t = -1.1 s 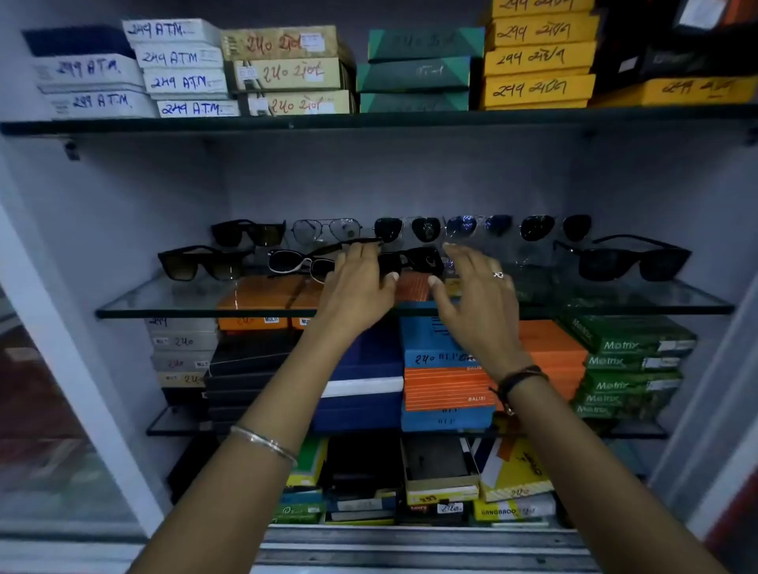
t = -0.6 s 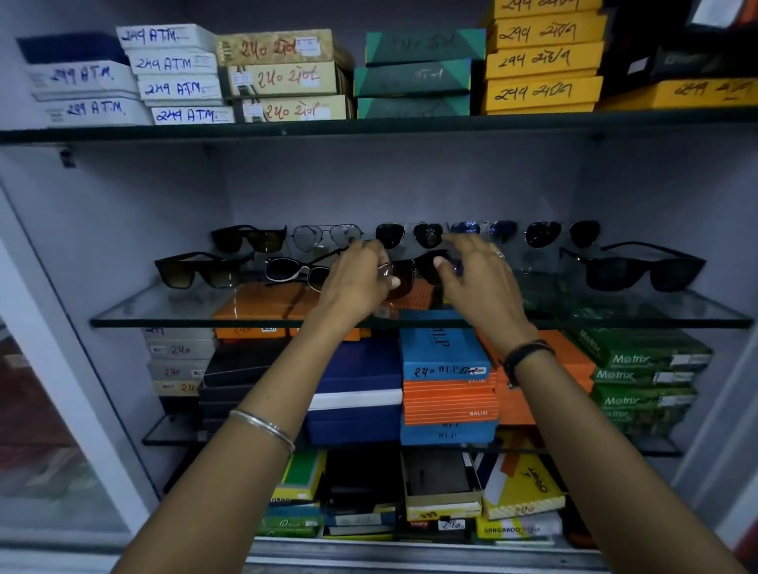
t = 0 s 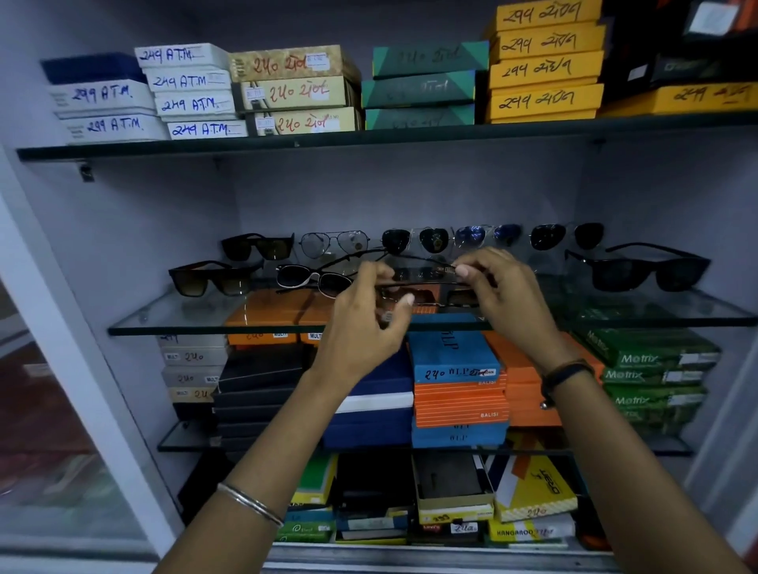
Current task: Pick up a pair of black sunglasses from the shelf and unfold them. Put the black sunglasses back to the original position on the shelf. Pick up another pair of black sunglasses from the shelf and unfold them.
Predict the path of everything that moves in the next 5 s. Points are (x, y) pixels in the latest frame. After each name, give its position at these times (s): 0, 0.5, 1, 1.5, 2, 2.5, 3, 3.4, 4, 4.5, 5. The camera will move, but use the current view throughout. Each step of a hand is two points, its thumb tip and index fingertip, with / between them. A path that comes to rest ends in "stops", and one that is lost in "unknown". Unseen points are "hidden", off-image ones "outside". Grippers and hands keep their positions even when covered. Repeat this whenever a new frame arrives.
black sunglasses: (426, 295) (452, 293) (457, 298) (513, 278) (515, 275) (526, 273) stops
black sunglasses: hidden hidden hidden hidden hidden hidden (369, 229) (356, 230) (386, 278) (378, 297) (411, 283)
left hand: (411, 294)/(397, 275) (428, 297)/(419, 293) (401, 253)/(407, 274) (478, 270)/(471, 257) (479, 262)/(476, 240) (354, 259)/(348, 230) (365, 221)/(381, 211) (358, 229)/(365, 219) (363, 270)/(353, 260) (327, 251)/(358, 276) (374, 274)/(379, 269)
right hand: (460, 267)/(453, 268) (511, 223)/(498, 223) (516, 278)/(514, 269) (575, 268)/(565, 260) (575, 258)/(574, 246) (478, 273)/(473, 263) (411, 256)/(406, 256) (468, 236)/(413, 239) (428, 258)/(425, 251) (431, 265)/(426, 261) (456, 259)/(451, 263)

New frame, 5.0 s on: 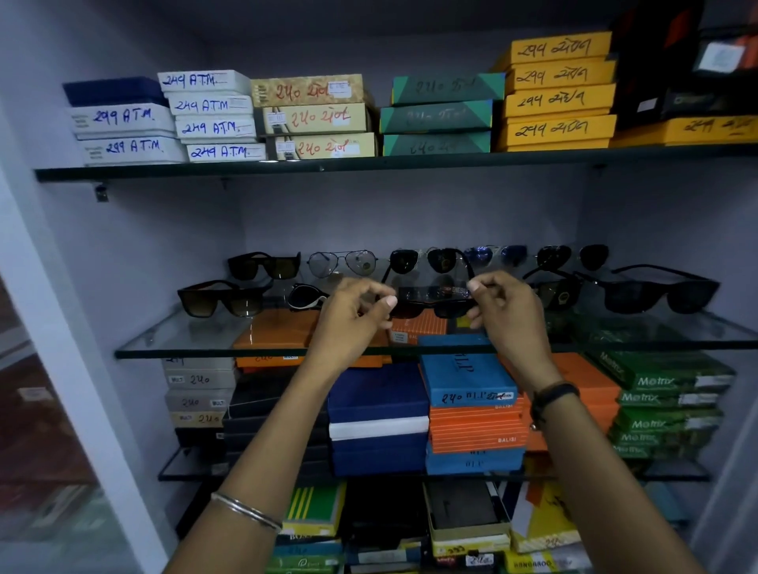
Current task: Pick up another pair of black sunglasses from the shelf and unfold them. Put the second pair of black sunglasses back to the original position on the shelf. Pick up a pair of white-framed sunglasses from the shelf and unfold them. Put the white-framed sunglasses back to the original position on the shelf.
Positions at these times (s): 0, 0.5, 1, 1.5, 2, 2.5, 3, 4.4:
black sunglasses: (430, 305) (423, 293) (420, 287) (423, 299) (416, 294) stops
white-framed sunglasses: (313, 298) (313, 298) (313, 298) (313, 298) (328, 308) (316, 314) (296, 300) (334, 308)
left hand: (392, 296)/(397, 291) (397, 297)/(388, 294) (390, 294)/(386, 278) (386, 288)/(388, 287) (322, 288)/(330, 252) (298, 300)/(317, 291) (293, 296)/(303, 276) (264, 281)/(280, 282)
right hand: (474, 281)/(468, 285) (455, 298)/(456, 291) (463, 285)/(458, 267) (465, 292)/(460, 280) (455, 286)/(460, 262) (343, 300)/(346, 308) (320, 293)/(309, 300) (373, 273)/(376, 265)

